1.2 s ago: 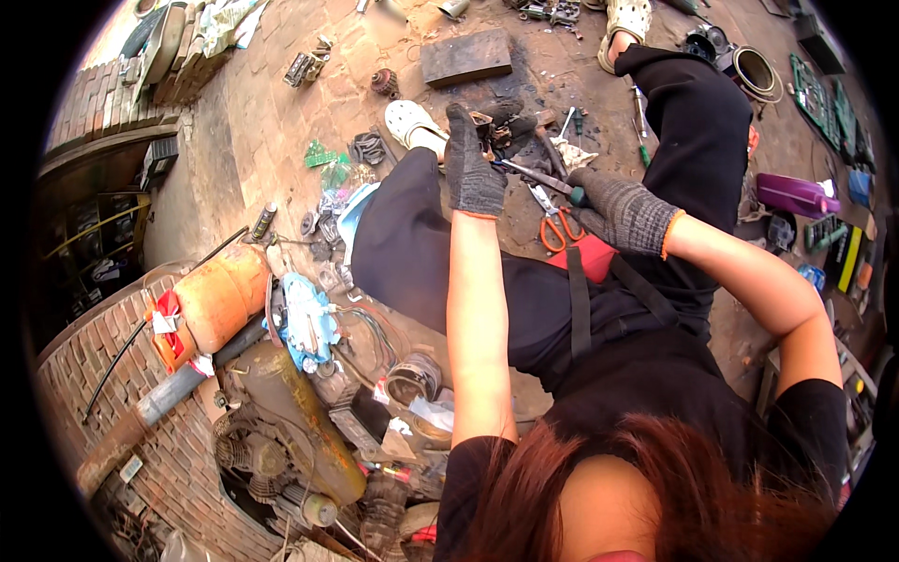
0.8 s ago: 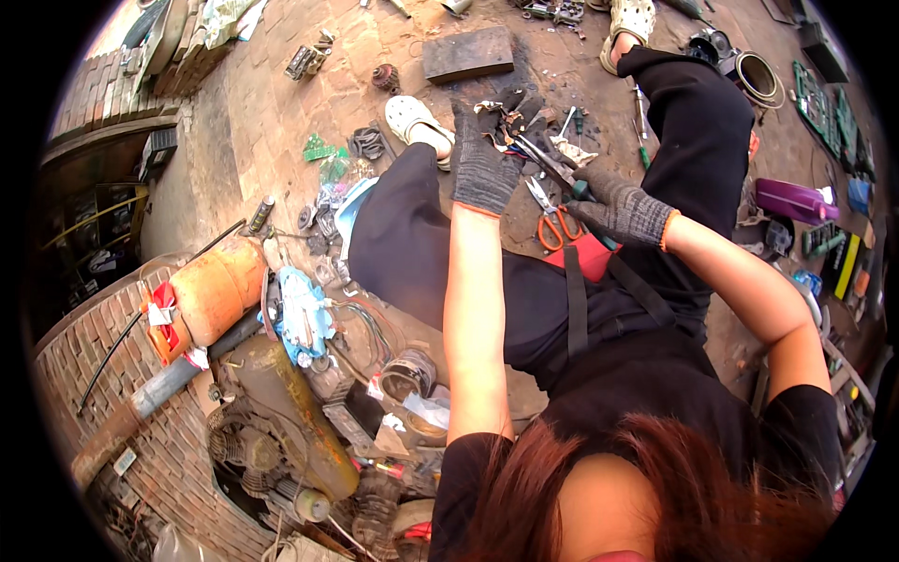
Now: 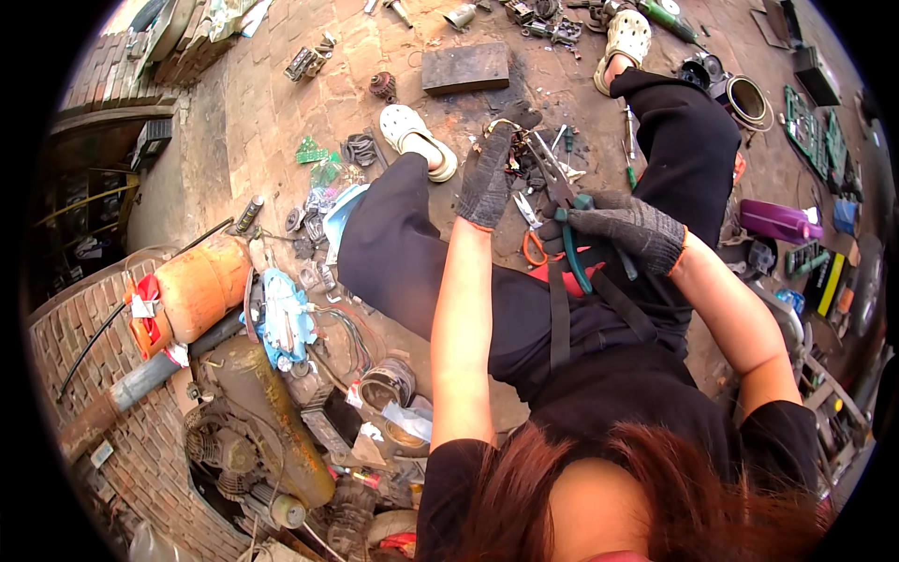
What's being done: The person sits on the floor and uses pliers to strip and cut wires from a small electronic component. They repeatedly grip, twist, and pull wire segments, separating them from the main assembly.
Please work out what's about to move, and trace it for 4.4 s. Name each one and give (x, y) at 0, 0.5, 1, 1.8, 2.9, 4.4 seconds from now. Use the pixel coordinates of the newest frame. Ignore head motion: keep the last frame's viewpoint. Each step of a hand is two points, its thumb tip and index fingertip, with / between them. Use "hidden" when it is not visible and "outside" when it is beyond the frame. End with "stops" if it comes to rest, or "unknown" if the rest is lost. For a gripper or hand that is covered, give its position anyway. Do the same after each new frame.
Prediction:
teal-handled long-nose pliers: (565, 201) (558, 198) (547, 208) (555, 189) (543, 201) (542, 211)
small electronic component with copper wires: (514, 143) (505, 141) (499, 141) (513, 149) (501, 145) (499, 154)
left hand: (503, 126)/(522, 112) (479, 121)/(528, 126) (460, 126)/(513, 114) (499, 132)/(515, 135) (461, 133)/(495, 117) (470, 131)/(515, 124)
right hand: (572, 212)/(554, 217) (553, 217)/(547, 212) (551, 225)/(523, 229) (552, 205)/(550, 182) (542, 218)/(531, 229) (539, 225)/(530, 237)

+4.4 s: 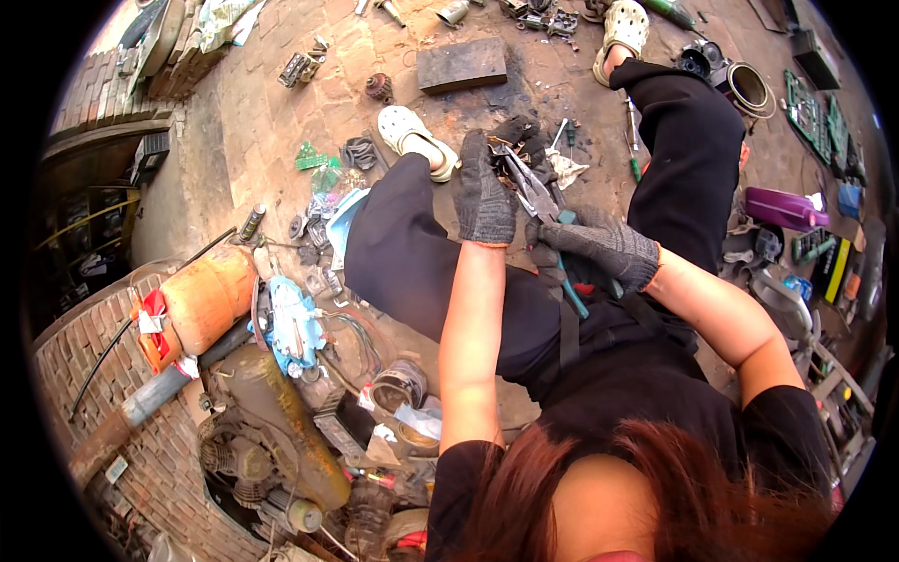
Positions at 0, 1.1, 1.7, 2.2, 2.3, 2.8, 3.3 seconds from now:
teal-handled long-nose pliers: (548, 214) (541, 180) (543, 205) (542, 203) (539, 202) (543, 207) (551, 203)
small electronic component with copper wires: (501, 155) (502, 144) (507, 147) (510, 140) (505, 137) (510, 138) (501, 138)
left hand: (471, 132)/(517, 123) (474, 128)/(500, 117) (466, 134)/(507, 112) (478, 123)/(518, 112) (474, 127)/(517, 117) (469, 124)/(513, 109) (474, 134)/(507, 107)
right hand: (546, 228)/(537, 240) (536, 206)/(543, 179) (540, 216)/(529, 229) (546, 218)/(520, 229) (543, 210)/(514, 225) (543, 212)/(525, 234) (563, 224)/(520, 218)

